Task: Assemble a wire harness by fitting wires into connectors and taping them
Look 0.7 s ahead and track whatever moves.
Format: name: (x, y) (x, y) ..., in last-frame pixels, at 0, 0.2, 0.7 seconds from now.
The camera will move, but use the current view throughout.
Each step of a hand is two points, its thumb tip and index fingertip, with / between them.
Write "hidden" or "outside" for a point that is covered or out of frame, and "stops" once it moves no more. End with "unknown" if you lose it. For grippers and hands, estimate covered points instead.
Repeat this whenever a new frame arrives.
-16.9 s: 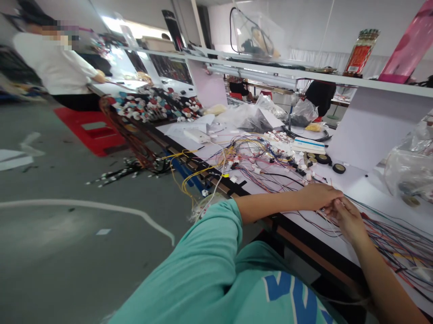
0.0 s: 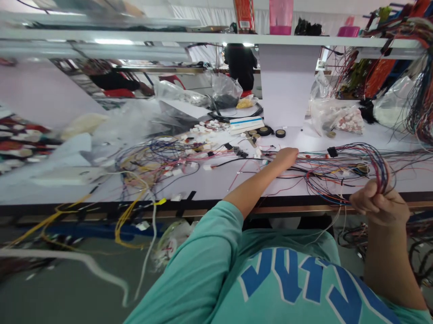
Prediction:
multicolored wire harness with black connector: (375, 162) (342, 168) (274, 182)
left hand: (294, 156)/(297, 155) (304, 145)/(308, 156) (253, 110)/(279, 118)
right hand: (378, 197)/(368, 197) (340, 197)/(330, 200) (291, 217)/(288, 223)

